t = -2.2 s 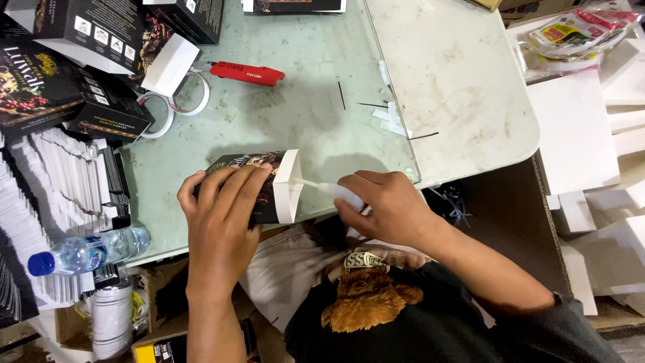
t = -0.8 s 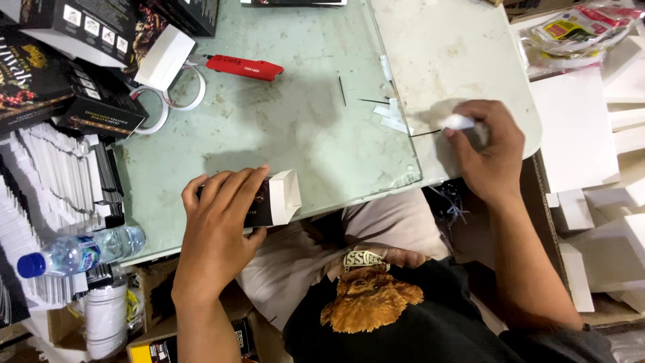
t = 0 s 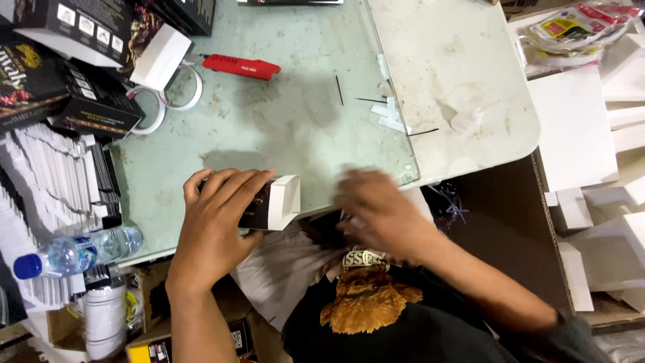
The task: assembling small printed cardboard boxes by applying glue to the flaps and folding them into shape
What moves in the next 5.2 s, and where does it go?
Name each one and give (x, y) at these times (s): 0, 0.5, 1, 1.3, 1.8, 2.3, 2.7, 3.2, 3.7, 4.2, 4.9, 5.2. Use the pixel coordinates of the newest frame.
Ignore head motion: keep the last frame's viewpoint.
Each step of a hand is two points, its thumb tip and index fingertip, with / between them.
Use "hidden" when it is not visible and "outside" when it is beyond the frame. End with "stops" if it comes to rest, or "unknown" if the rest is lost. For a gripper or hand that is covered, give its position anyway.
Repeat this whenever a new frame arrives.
black printed cardboard box with white flaps: (252, 202) (246, 204) (244, 201) (246, 202) (245, 201) (243, 201) (243, 197) (231, 184) (245, 202) (247, 201) (256, 198) (254, 202)
left hand: (260, 230)/(272, 174) (258, 229)/(270, 175) (245, 226)/(264, 170) (249, 219)/(266, 169) (241, 220)/(265, 172) (249, 212)/(268, 170) (245, 220)/(267, 170) (231, 198)/(238, 171) (257, 262)/(246, 164) (246, 244)/(247, 174) (242, 223)/(265, 168) (235, 225)/(264, 172)
right hand: (335, 228)/(333, 205) (312, 241)/(290, 196) (312, 246)/(286, 196) (309, 242)/(288, 197) (309, 223)/(285, 197) (328, 226)/(279, 207) (317, 214)/(279, 199) (328, 215)/(315, 189) (403, 201)/(400, 183) (328, 211)/(301, 196) (318, 201)/(300, 189) (310, 217)/(304, 195)

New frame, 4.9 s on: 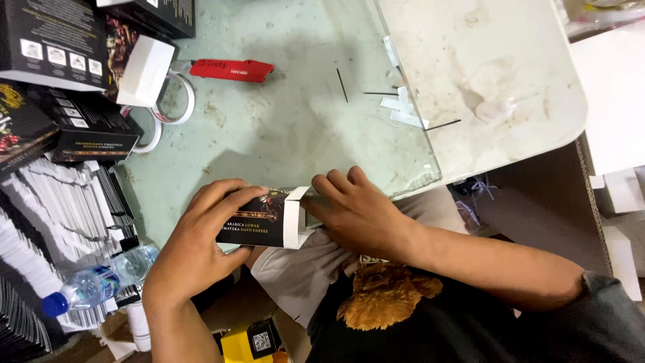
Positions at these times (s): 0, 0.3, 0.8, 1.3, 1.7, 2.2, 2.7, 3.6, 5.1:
black printed cardboard box with white flaps: (260, 217) (260, 218) (271, 234) (277, 265) (257, 232) (260, 229) (260, 231) (262, 230) (265, 231)
small white glue bottle with long nozzle: (494, 110) (494, 110) (494, 110) (494, 110) (497, 108) (391, 207) (340, 202) (341, 216) (458, 110)
left hand: (250, 244)/(265, 187) (242, 247)/(264, 192) (271, 258)/(243, 218) (307, 293)/(296, 228) (260, 257)/(246, 205) (266, 249)/(253, 209) (264, 253)/(257, 218) (268, 252)/(258, 216) (275, 251)/(248, 204)
right hand: (327, 210)/(306, 200) (321, 224)/(312, 201) (332, 230)/(317, 209) (315, 249)/(292, 237) (485, 120)/(528, 73) (388, 219)/(375, 210) (332, 211)/(340, 202) (335, 227)/(349, 221) (452, 123)/(464, 109)

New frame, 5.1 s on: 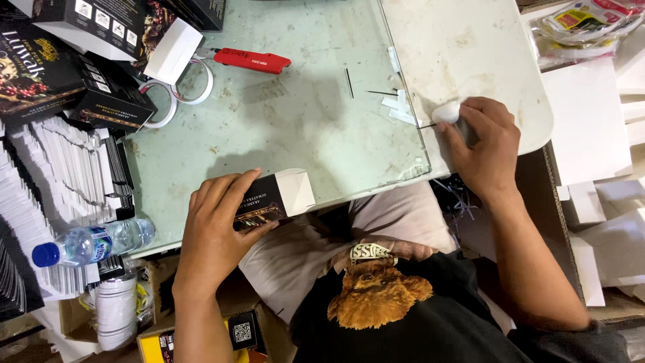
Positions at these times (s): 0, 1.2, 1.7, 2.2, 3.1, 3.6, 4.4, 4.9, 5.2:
small white glue bottle with long nozzle: (446, 113) (437, 97) (435, 85) stops
left hand: (274, 222)/(256, 171) (273, 221)/(256, 170) (273, 221)/(254, 169) (278, 229)/(264, 175) (276, 221)/(270, 165) (274, 237)/(274, 172) (279, 220)/(272, 173) (275, 242)/(273, 172) (280, 228)/(270, 170)
right hand: (441, 123)/(452, 111) (430, 111)/(412, 90) (432, 105)/(444, 68) (357, 187)/(356, 184) (333, 216)/(312, 194) (345, 230)/(309, 194) (349, 208)/(307, 202) (341, 209)/(305, 198) (344, 221)/(305, 202)

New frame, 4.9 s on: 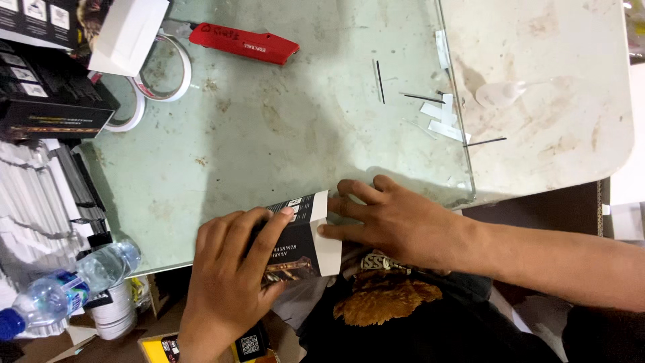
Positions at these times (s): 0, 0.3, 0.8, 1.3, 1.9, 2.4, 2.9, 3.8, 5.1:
black printed cardboard box with white flaps: (290, 239) (288, 237) (288, 246) (280, 235) (278, 226) (278, 225) (278, 221) (279, 231) (258, 218)
small white glue bottle with long nozzle: (499, 94) (499, 94) (499, 94) (499, 94) (499, 94) (499, 94) (499, 94) (499, 94) (421, 216)
left hand: (288, 280)/(285, 209) (294, 267)/(282, 207) (279, 271)/(258, 232) (275, 263)/(288, 214) (278, 257)/(289, 204) (282, 256)/(288, 206) (280, 253)/(289, 203) (273, 255)/(287, 208) (273, 267)/(265, 174)
right hand: (364, 238)/(323, 229) (367, 251)/(323, 235) (386, 225)/(380, 213) (346, 223)/(323, 220) (341, 212)/(313, 203) (340, 215)/(316, 196) (342, 213)/(311, 192) (349, 221)/(331, 207) (447, 163)/(449, 142)

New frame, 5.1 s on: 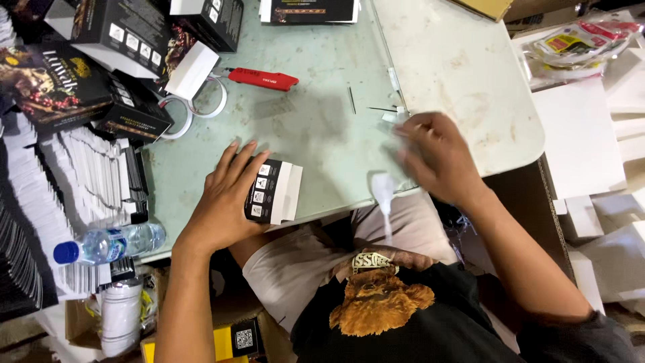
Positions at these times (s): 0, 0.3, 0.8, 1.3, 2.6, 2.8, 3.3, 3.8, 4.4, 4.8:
small white glue bottle with long nozzle: (383, 191) (374, 210) (457, 146) (366, 165) (329, 184) (328, 195) (379, 162) (353, 185) (340, 196) (339, 197)
left hand: (269, 234)/(267, 155) (269, 231)/(266, 155) (269, 231)/(264, 154) (287, 232)/(262, 152) (284, 232)/(260, 152) (283, 229)/(260, 152) (266, 217)/(250, 158) (278, 214)/(234, 171) (282, 214)/(237, 169) (283, 216)/(238, 168)
right hand: (397, 147)/(396, 131) (372, 216)/(361, 204) (467, 144)/(458, 133) (365, 166)/(358, 160) (325, 188)/(322, 183) (329, 199)/(323, 192) (385, 171)/(372, 154) (350, 188)/(350, 173) (335, 198)/(335, 185) (333, 200)/(333, 185)

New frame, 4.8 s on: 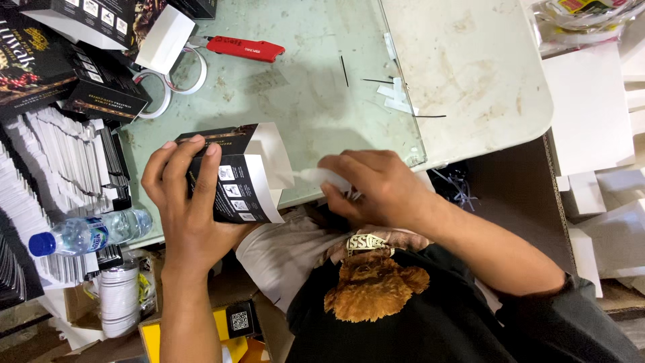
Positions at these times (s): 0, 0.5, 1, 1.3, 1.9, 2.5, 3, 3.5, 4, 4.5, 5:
black printed cardboard box with white flaps: (234, 173) (236, 174) (236, 176) (249, 181) (255, 181) (255, 183) (264, 177) (260, 174) (251, 169) (245, 152) (244, 150)
small white glue bottle with long nozzle: (331, 178) (327, 175) (384, 137) (446, 105) (458, 97) (453, 99) stops
left hand: (270, 200)/(216, 150) (269, 200)/(219, 152) (273, 210)/(210, 139) (276, 220)/(237, 143) (282, 222)/(244, 144) (281, 221)/(246, 144) (288, 209)/(258, 140) (291, 205)/(259, 138) (278, 206)/(255, 132) (254, 201)/(242, 139) (256, 196)/(232, 150)
right hand: (323, 182)/(323, 166) (321, 178)/(320, 162) (395, 145)/(388, 135) (436, 116)/(442, 99) (439, 108)/(472, 118) (429, 142)/(433, 146) (312, 187)/(305, 174) (309, 200)/(303, 188) (303, 218)/(283, 176) (298, 225)/(279, 175) (310, 228)/(275, 190)

